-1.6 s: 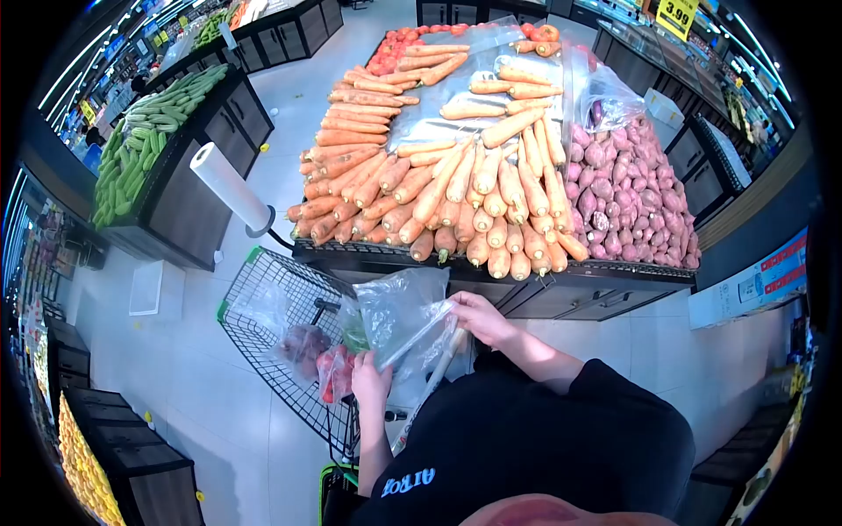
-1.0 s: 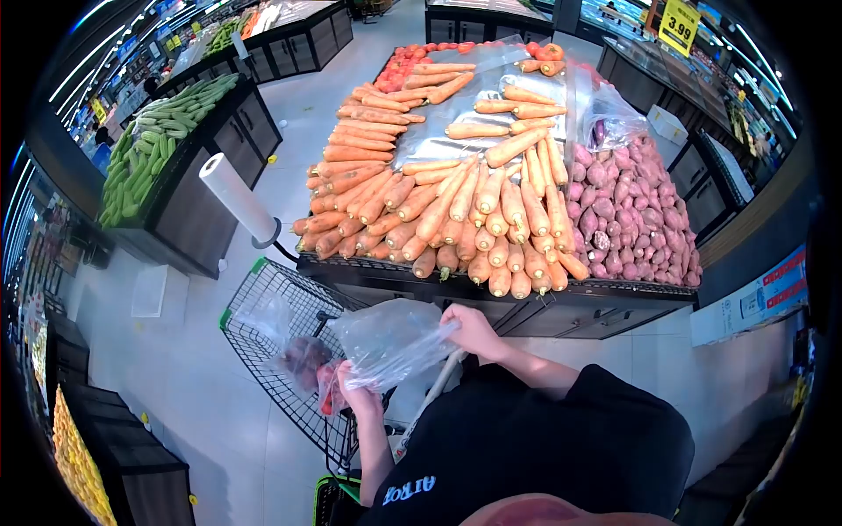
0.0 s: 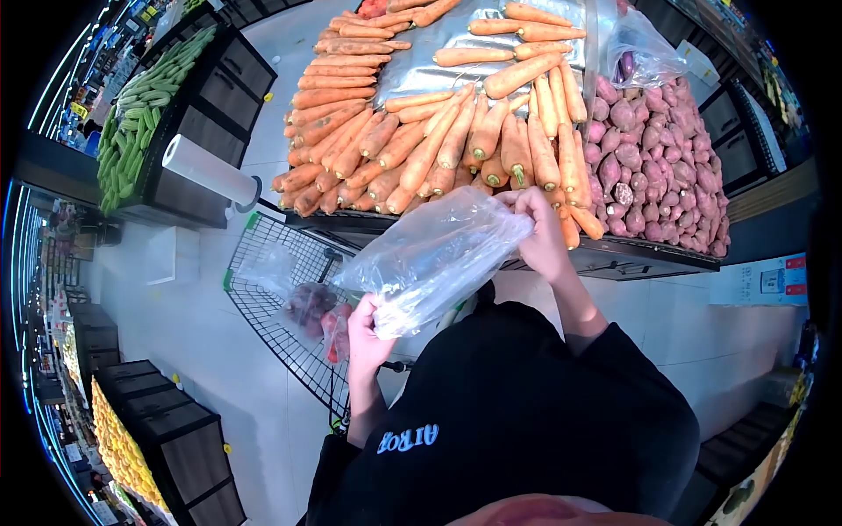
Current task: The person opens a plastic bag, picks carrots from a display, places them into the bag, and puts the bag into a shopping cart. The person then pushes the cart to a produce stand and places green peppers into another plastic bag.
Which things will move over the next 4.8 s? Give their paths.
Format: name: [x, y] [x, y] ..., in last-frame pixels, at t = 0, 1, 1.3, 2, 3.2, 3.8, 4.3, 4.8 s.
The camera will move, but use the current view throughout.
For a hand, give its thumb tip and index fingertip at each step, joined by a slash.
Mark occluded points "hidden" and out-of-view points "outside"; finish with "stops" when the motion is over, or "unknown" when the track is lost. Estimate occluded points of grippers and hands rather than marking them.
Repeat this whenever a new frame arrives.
clear plastic bag: [434, 259] [513, 159] [454, 137] [441, 105] [429, 106] [434, 98] stops
carrot with green stem: [516, 149] [516, 149] [516, 149] [516, 149] [516, 149] [516, 138] [544, 121] [461, 161]
left hand: [407, 315]/[391, 306] [428, 211]/[422, 202] [384, 129]/[378, 127] [413, 119]/[380, 120] [423, 134]/[413, 112] [430, 206]/[428, 203] [443, 208]/[443, 204] [417, 148]/[415, 133]
right hand: [500, 216]/[515, 215] [568, 157]/[573, 127] [539, 148]/[552, 113] [480, 116]/[486, 106] [445, 92]/[437, 76] [513, 178]/[526, 152] [552, 139]/[567, 120] [526, 197]/[521, 164]

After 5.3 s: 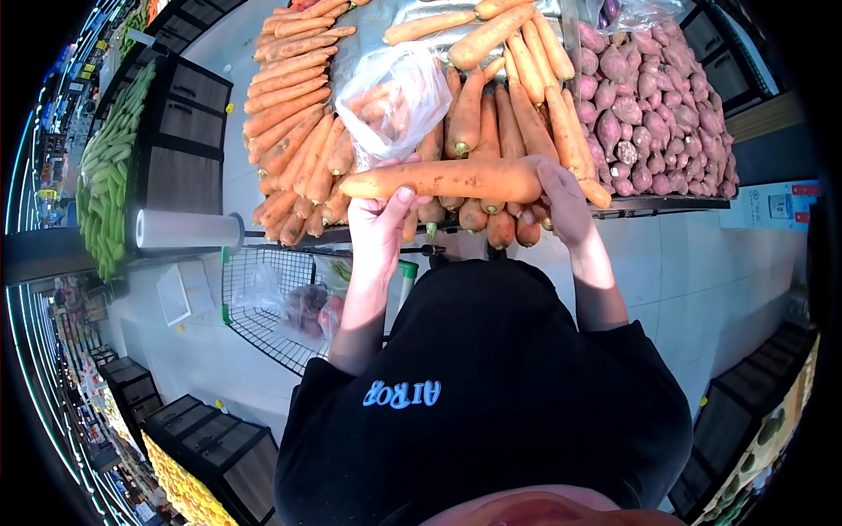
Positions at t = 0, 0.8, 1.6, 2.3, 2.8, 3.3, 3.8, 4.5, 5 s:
carrot with green stem: [447, 179] [460, 104] [380, 115] [382, 105] stops
long carrot with dark marks: [531, 128] [531, 128] [531, 128] [533, 126] [545, 110] [458, 172] [459, 173] [490, 151] [427, 94]
left hand: [405, 186]/[399, 157] [384, 139]/[334, 127] [370, 153]/[335, 129] [396, 204]/[371, 179] [414, 209]/[407, 181] [409, 191]/[395, 160] [410, 189]/[398, 160] [403, 177]/[399, 164] [368, 146]/[327, 127]
right hand: [536, 172]/[512, 171] [497, 121]/[510, 85] [397, 154]/[398, 149] [542, 171]/[538, 133] [585, 141]/[603, 115] [536, 198]/[533, 150] [545, 152]/[524, 166] [559, 154]/[555, 130] [440, 105]/[453, 72]

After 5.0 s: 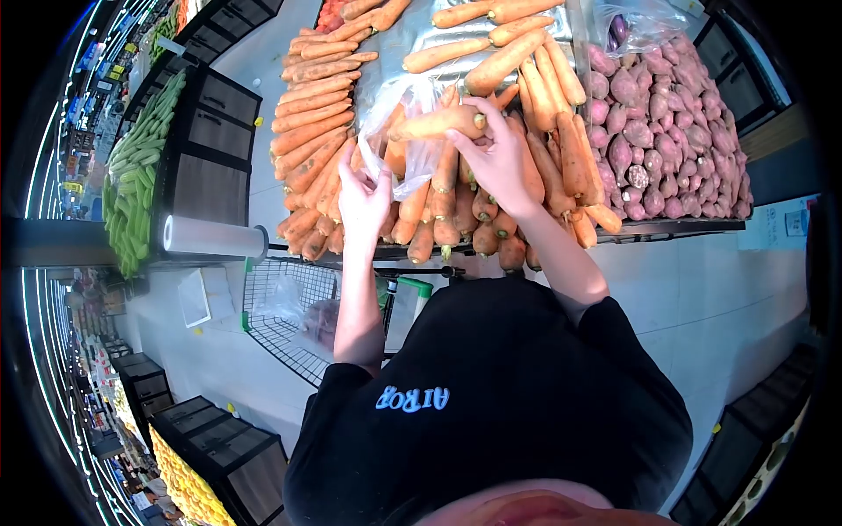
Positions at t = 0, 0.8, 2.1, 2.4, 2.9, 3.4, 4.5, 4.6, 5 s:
clear plastic bag: [401, 135] [387, 140] [383, 146] [383, 146] [383, 146] [383, 146] [383, 146] [383, 146] [401, 141]
short carrot: [571, 154] [571, 154] [493, 207] [486, 209] [497, 216] [488, 157] [419, 128] stops
left hand: [385, 171]/[348, 151] [355, 177]/[325, 158] [451, 227]/[438, 196] [444, 228]/[432, 197] [453, 228]/[449, 206] [433, 226]/[430, 204] [411, 239]/[416, 232] [412, 231]/[417, 224] [402, 151]/[388, 140]
right hand: [450, 134]/[463, 103] [467, 185]/[470, 179] [544, 225]/[537, 181] [538, 221]/[533, 184] [546, 207]/[534, 199] [502, 157]/[512, 116] [518, 187]/[519, 184] [530, 190]/[531, 185] [498, 172]/[502, 167]

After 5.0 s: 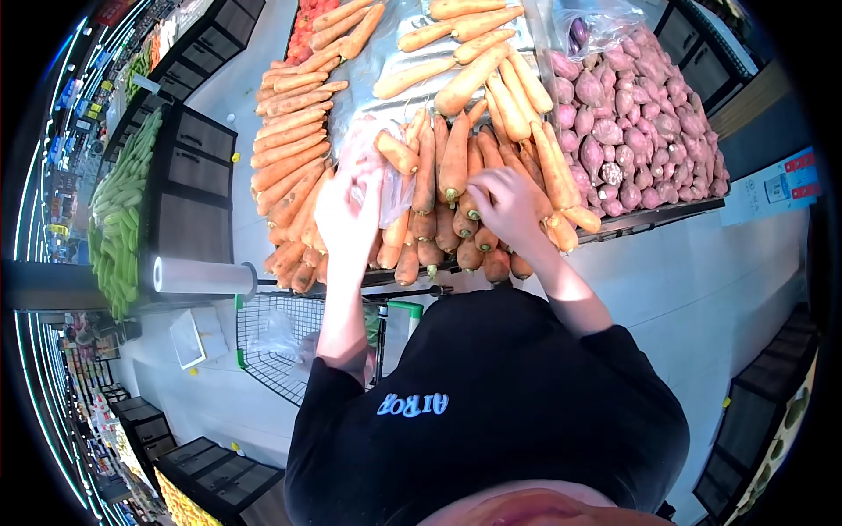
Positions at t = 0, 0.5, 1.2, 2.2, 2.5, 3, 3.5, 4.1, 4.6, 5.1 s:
clear plastic bag: [378, 168] [372, 171] [366, 173] stops
short carrot: [396, 153] [393, 150] [419, 167] [362, 149] [368, 156] stops
smooth tapered carrot: [454, 158] [454, 158] [454, 158] [454, 158] [454, 158] [471, 142] [505, 137] [458, 209] [451, 215] [451, 213]
left hand: [379, 179]/[366, 169] [351, 167]/[340, 161] [328, 152]/[328, 150] [312, 160]/[312, 150] [312, 206]/[307, 198] [393, 256]/[393, 250] [406, 252]/[408, 245] [415, 222]/[407, 193] [418, 230]/[398, 198] [412, 227]/[402, 207]
right hand: [474, 188]/[478, 183] [398, 172]/[408, 135] [399, 128]/[386, 147] [357, 197]/[360, 177] [435, 195]/[436, 175] [472, 169]/[476, 138] [523, 144]/[533, 125] [522, 226]/[525, 182] [521, 189]/[507, 190] [506, 204]/[496, 191]

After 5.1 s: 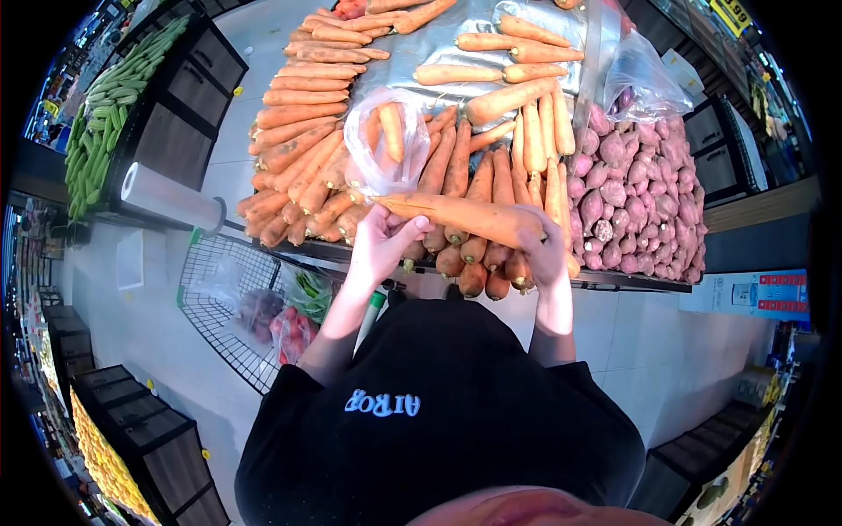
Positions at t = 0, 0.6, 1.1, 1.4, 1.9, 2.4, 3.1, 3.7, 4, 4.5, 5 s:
clear plastic bag: [385, 141] [383, 140] [364, 141] [379, 140] [345, 141] [343, 150] [347, 152] [348, 145] stops
smooth tapered carrot: [463, 217] [411, 129] [374, 132] [386, 120] [342, 145] stops
long slender carrot: [554, 191] [554, 191] [554, 191] [554, 191] [554, 191] [554, 191] [558, 204] [543, 205] [445, 233] [429, 235] [425, 220]
left hand: [420, 217]/[414, 194] [384, 182]/[361, 180] [377, 195]/[363, 197] [371, 196]/[357, 197] [308, 184]/[304, 191] [330, 209]/[326, 215] [357, 222]/[349, 226] [434, 243]/[433, 209] [407, 230]/[391, 194] [391, 247]/[375, 216] [384, 242]/[377, 221]
right hand: [517, 226]/[509, 211] [417, 142]/[434, 122] [374, 179]/[366, 150] [367, 173]/[362, 153] [378, 192]/[383, 177] [499, 248]/[515, 211] [546, 226]/[577, 237] [564, 258]/[584, 233] [496, 264]/[514, 229] [500, 229]/[489, 223] [471, 223]/[477, 194]

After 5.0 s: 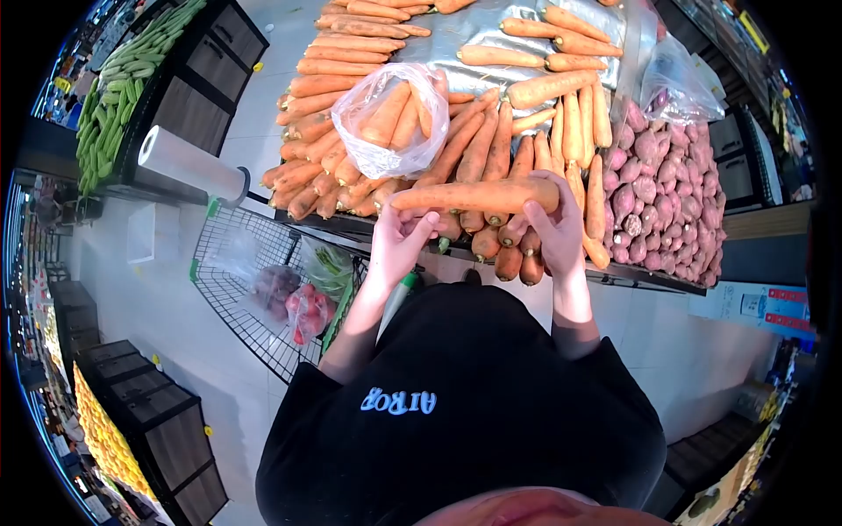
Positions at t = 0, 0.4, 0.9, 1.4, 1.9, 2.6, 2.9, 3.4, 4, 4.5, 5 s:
clear plastic bag: [391, 121] [391, 121] [391, 121] [391, 121] [391, 121] [391, 121] [391, 121] [391, 121] [391, 121] [393, 120] [394, 101]
long slender carrot: [476, 197] [447, 108] [400, 107] [405, 107] [405, 107] [405, 107] [405, 107] [405, 107] [405, 107] hidden hidden
thick blemished carrot: [522, 159] [522, 159] [522, 159] [522, 159] [565, 174] [537, 197] [539, 203] [544, 194] [522, 124] [437, 111] [411, 86]
left hand: [431, 217]/[424, 195] [425, 213]/[430, 202] [419, 216]/[425, 208] [429, 220]/[434, 214] [465, 214]/[469, 208] [487, 216]/[477, 169] [468, 196]/[469, 186] [470, 191]/[482, 220] [447, 193]/[465, 202] [369, 77]/[352, 85] [371, 22]/[380, 32]
right hand: [526, 203]/[532, 175] [455, 128]/[460, 94] [408, 142]/[404, 117] [528, 204]/[537, 184] [552, 209]/[570, 181] [588, 207]/[580, 179] [580, 231]/[580, 187] [562, 196]/[564, 172] [495, 174]/[487, 151] [476, 139]/[460, 152] [415, 98]/[411, 94]

